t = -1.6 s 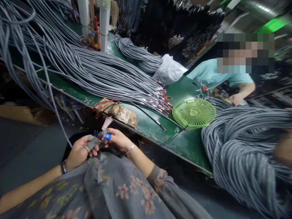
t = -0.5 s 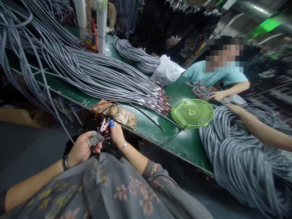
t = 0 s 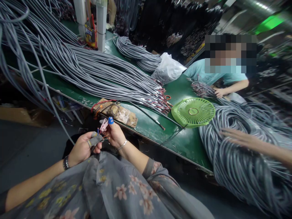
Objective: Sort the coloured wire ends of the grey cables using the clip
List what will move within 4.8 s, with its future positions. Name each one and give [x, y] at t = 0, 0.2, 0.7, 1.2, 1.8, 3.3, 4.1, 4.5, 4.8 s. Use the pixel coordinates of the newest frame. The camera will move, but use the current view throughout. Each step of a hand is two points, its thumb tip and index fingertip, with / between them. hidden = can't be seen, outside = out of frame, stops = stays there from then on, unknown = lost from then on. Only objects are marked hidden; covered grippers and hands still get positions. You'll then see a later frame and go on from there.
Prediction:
left hand: [104, 139]/[100, 141] [104, 138]/[99, 140] [103, 137]/[99, 141] [104, 138]/[99, 141] [101, 140]/[96, 141] [102, 151]/[101, 152] [102, 144]/[98, 148] [100, 140]/[95, 144] [98, 139]/[94, 142]
right hand: [107, 114]/[104, 124] [107, 114]/[103, 125] [107, 115]/[104, 125] [107, 114]/[103, 124] [106, 116]/[103, 124] [95, 143]/[98, 140] [98, 139]/[102, 138] [97, 137]/[101, 137] [96, 135]/[99, 134]

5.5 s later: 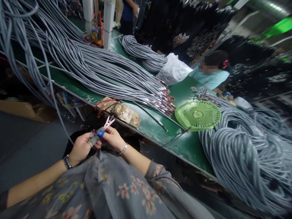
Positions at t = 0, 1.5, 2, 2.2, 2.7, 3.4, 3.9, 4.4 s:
left hand: [100, 139]/[97, 142] [107, 137]/[102, 140] [109, 137]/[103, 141] [108, 136]/[102, 140] [104, 137]/[101, 140] [106, 135]/[101, 138] [105, 135]/[100, 139] [104, 143]/[101, 144]
right hand: [95, 133]/[100, 133] [112, 117]/[105, 125] [110, 112]/[105, 120] [112, 112]/[105, 121] [109, 116]/[106, 122] [110, 112]/[104, 120] [112, 114]/[103, 124] [101, 138]/[104, 137]

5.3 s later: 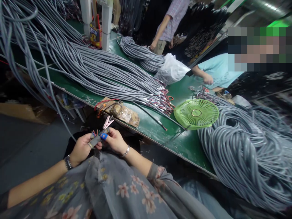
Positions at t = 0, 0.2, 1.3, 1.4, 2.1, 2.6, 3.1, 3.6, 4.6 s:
left hand: [102, 140]/[99, 144] [104, 143]/[102, 145] [101, 138]/[98, 143] [101, 138]/[98, 142] [101, 138]/[98, 141] [99, 138]/[96, 140] [106, 136]/[102, 138] stops
right hand: [99, 136]/[103, 136] [97, 137]/[102, 136] [99, 135]/[104, 136] [99, 135]/[104, 136] [101, 134]/[104, 134] [108, 126]/[107, 131] [112, 115]/[103, 124] [113, 112]/[105, 122] [111, 113]/[104, 121]

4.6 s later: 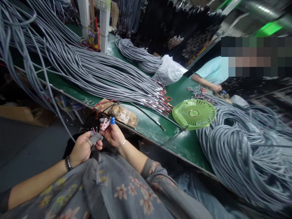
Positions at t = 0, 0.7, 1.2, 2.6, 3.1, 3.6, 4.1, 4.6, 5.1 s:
grey cable with coloured wire ends: [58, 113] [58, 112] [57, 113] [56, 112] [56, 112] [55, 113] [56, 117] [56, 113] [39, 106]
left hand: [102, 137]/[99, 139] [97, 138]/[96, 137] [100, 137]/[96, 137] [98, 131]/[94, 130] [94, 138]/[93, 137] [90, 136]/[85, 138] [97, 141]/[93, 143] [97, 136]/[94, 133] [80, 119]/[84, 115]
right hand: [109, 114]/[103, 122] [108, 118]/[107, 125] [108, 114]/[102, 121] [109, 114]/[103, 121] [112, 116]/[105, 125] [103, 129]/[102, 132] [99, 135]/[103, 138] [105, 132]/[106, 135] [137, 123]/[133, 119]

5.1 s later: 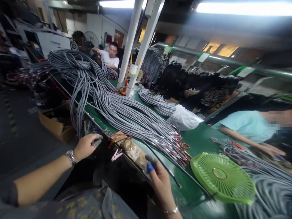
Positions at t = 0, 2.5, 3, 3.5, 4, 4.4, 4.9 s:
bunch of grey cables: [78, 109] hidden [103, 123] [91, 128] [86, 137] [82, 139] [85, 137]
right hand: [147, 163]/[144, 158] [226, 190]/[235, 187] [229, 196]/[242, 197] [184, 175]/[181, 168] [106, 167]/[106, 159] [94, 174]/[92, 170] [97, 162]/[103, 167]

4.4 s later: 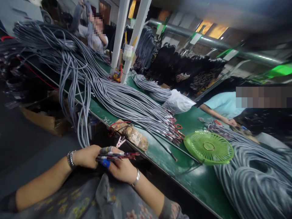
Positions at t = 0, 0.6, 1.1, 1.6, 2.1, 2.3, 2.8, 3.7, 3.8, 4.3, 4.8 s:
bunch of grey cables: [83, 132] [85, 129] [85, 132] [81, 133] [79, 133] [81, 129] [90, 136] [86, 135] [85, 133] [86, 139] [91, 132]
right hand: [102, 163]/[99, 159] [103, 151]/[109, 155] [109, 151]/[113, 158] [101, 150]/[101, 149] [112, 169]/[106, 168] [109, 166]/[104, 168] [120, 160]/[114, 160] [109, 160]/[105, 162] [108, 161]/[104, 162] [108, 159]/[104, 155] [107, 163]/[107, 160]

